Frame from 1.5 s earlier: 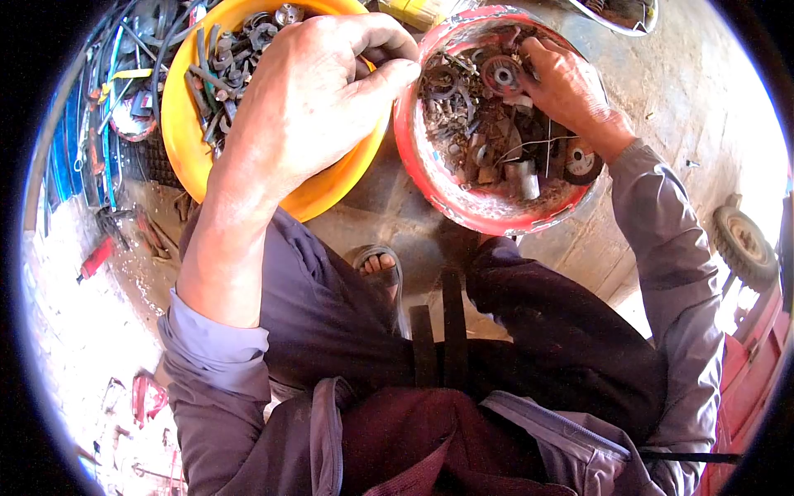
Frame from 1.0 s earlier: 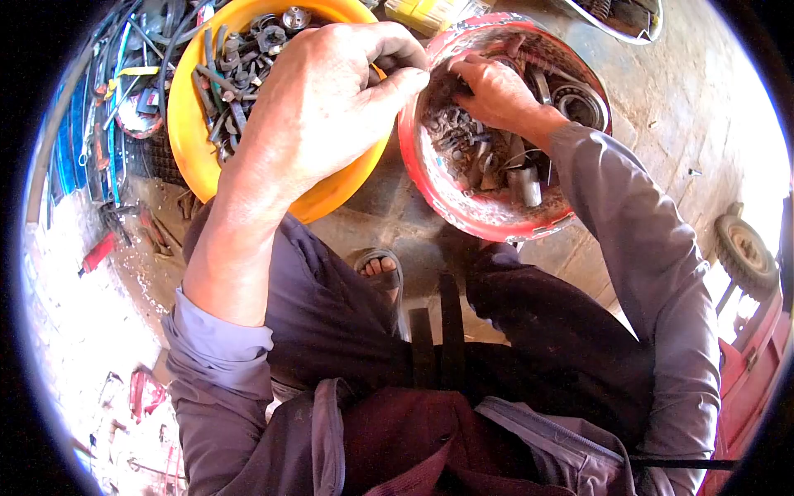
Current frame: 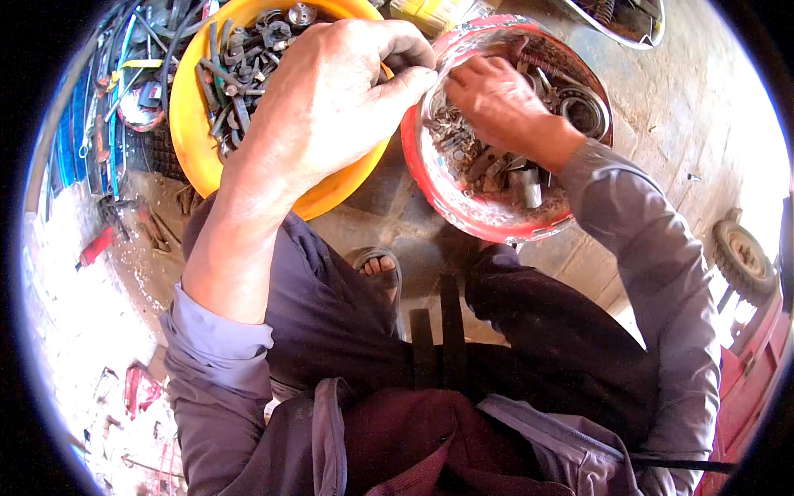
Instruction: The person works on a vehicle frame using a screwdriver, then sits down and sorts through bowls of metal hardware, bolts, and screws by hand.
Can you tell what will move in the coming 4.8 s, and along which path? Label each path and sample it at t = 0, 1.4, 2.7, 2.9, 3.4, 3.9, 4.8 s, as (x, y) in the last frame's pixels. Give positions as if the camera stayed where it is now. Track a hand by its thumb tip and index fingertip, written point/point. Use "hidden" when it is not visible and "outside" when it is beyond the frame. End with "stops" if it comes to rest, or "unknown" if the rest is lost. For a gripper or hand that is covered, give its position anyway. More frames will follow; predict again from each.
left hand: (421, 75)/(417, 61) (437, 114)/(437, 101) (430, 115)/(434, 93) (436, 118)/(436, 100) (425, 127)/(432, 112) (423, 128)/(438, 108) (422, 123)/(436, 103)
right hand: (471, 102)/(457, 88) (503, 95)/(485, 84) (475, 136)/(466, 125) (459, 144)/(454, 133) (475, 190)/(468, 171) (489, 174)/(478, 153) (521, 192)/(517, 167)

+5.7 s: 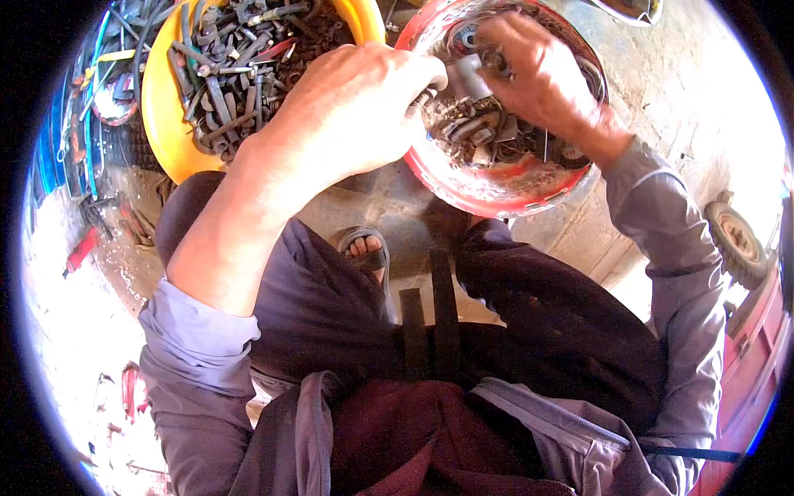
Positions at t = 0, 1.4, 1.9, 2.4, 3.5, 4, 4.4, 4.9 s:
short wide metal pipe piece: (468, 78) (448, 68) stops
large gray washer: hidden (471, 47) (471, 47) (471, 47) (498, 69) (489, 92) hidden hidden
left hand: (416, 99)/(426, 77) (408, 94)/(415, 68) (421, 96)/(424, 65) (410, 100)/(421, 69) (401, 92)/(417, 61) (396, 80)/(409, 46) (230, 17)/(232, 2) (252, 55)/(256, 36)
right hand: (486, 64)/(484, 38) (494, 100)/(492, 80) (482, 171)/(476, 149) (525, 152)/(520, 132) (511, 81)/(506, 59) (511, 116)/(506, 99) (499, 154)/(495, 134) (454, 143)/(446, 127)

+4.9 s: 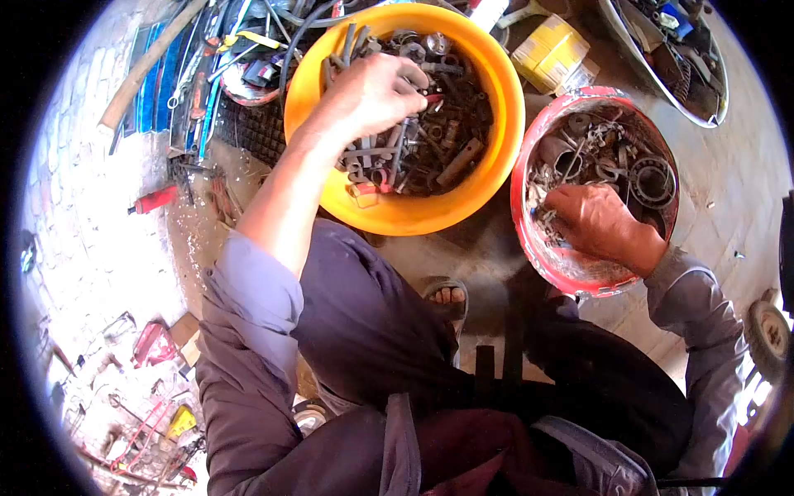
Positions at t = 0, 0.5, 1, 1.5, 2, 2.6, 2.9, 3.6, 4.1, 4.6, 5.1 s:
thin silver bolt: hidden hidden hidden hidden hidden (414, 112) (429, 122) (466, 107) (475, 117) (489, 114) (477, 122)
left hand: (418, 100)/(420, 83) (385, 137)/(390, 121) (394, 148)/(383, 134) (367, 150)/(369, 141) (343, 148)/(345, 138) (340, 150)/(344, 140) (347, 141)/(346, 127) (456, 171)/(436, 145) (401, 142)/(402, 124) (338, 129)/(338, 122) (388, 148)/(388, 145)
right hand: (559, 223)/(556, 208) (522, 181)/(510, 169) (474, 232)/(459, 195) (484, 212)/(466, 192) (412, 107)/(400, 103) (419, 92)/(412, 87) (437, 100)/(428, 96) (478, 83)/(468, 81) (486, 93)/(476, 89) (487, 89)/(483, 94) (488, 105)/(478, 98)

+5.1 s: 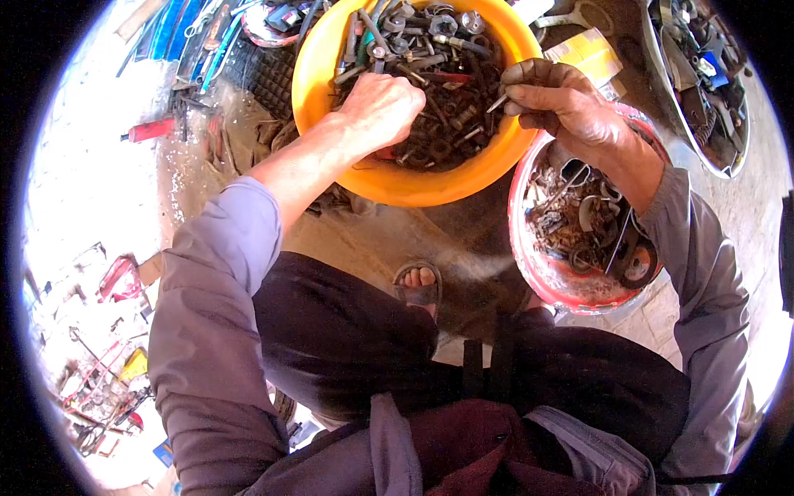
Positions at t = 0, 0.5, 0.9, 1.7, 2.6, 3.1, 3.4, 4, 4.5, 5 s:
thin silver bolt: hidden hidden hidden hidden hidden hidden hidden (432, 62) (432, 50) (449, 76)
left hand: (397, 113)/(397, 110) (416, 131)/(413, 118) (419, 147)/(420, 133) (423, 108)/(439, 76) (337, 119)/(349, 116) (400, 95)/(407, 91) (400, 87)/(400, 86) (418, 65)/(425, 61) (424, 49)/(444, 33) (448, 66)/(464, 52)
right hand: (513, 87)/(504, 80) (508, 91)/(501, 82) (505, 92)/(500, 85) (502, 90)/(499, 87) (500, 95)/(501, 89) (500, 95)/(499, 92) (502, 95)/(500, 93) (503, 100)/(503, 98) (502, 100)/(498, 96) (498, 90)/(494, 82)

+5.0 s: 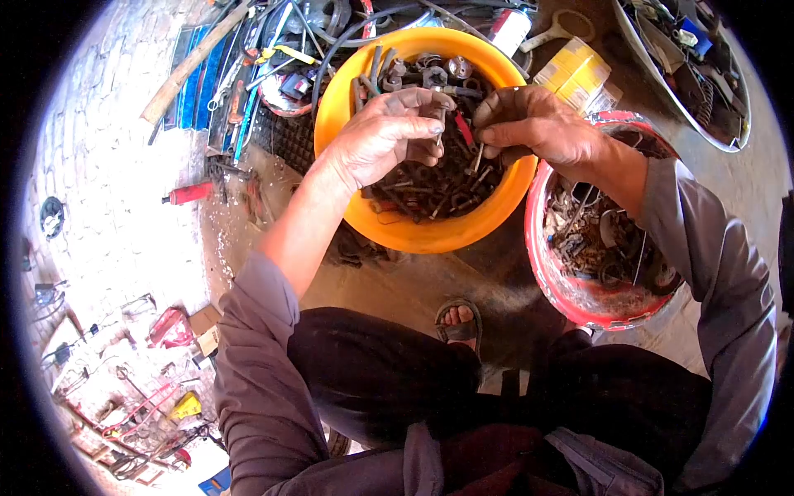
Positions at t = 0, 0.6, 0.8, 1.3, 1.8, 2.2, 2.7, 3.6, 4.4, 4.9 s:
thin silver bolt: (479, 156) (468, 140) (471, 140) (471, 145) (478, 130) (477, 130) (477, 124) (480, 130) (481, 133) (478, 122)
thin silver bolt: (440, 131) (466, 126) (467, 128) (473, 134) (471, 132) (472, 124) (475, 115) (477, 122) (478, 123) (476, 114)
left hand: (436, 124)/(450, 105) (461, 131)/(465, 119) (464, 127)/(465, 122) (473, 132)/(472, 127) (468, 134)/(469, 120) (464, 132)/(465, 113) (437, 122)/(436, 113) (421, 165)/(437, 149) (371, 165)/(372, 155) (429, 165)/(437, 146)
right hand: (485, 136)/(481, 127) (485, 126)/(478, 112) (486, 123)/(480, 111) (484, 127)/(480, 119) (480, 123)/(478, 121) (482, 114)/(480, 118) (491, 112)/(490, 113) (495, 119)/(494, 118) (497, 122)/(495, 121) (494, 109)/(493, 113)

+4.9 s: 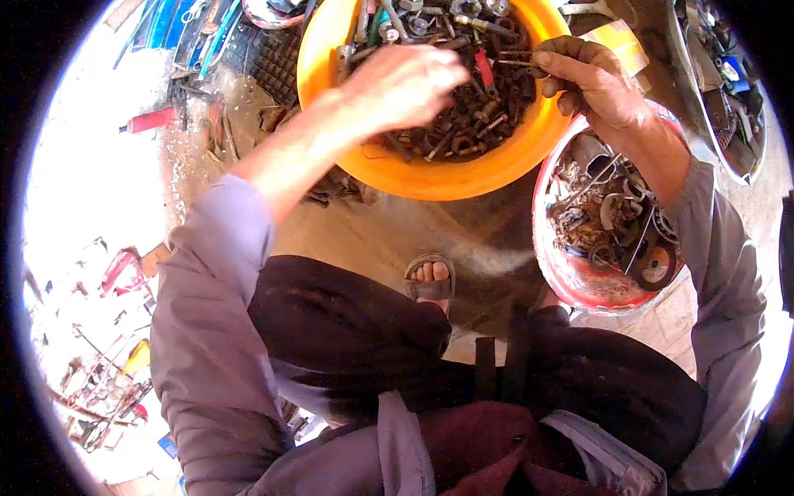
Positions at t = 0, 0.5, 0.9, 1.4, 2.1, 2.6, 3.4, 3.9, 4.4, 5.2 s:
left hand: (438, 99)/(452, 79) (466, 132)/(505, 105) (420, 77)/(441, 60) (438, 119)/(435, 96) (430, 132)/(448, 117) (419, 135)/(439, 121) (398, 21)/(426, 10) (398, 2)/outside (415, 88)/(418, 83) (428, 61)/(435, 50)

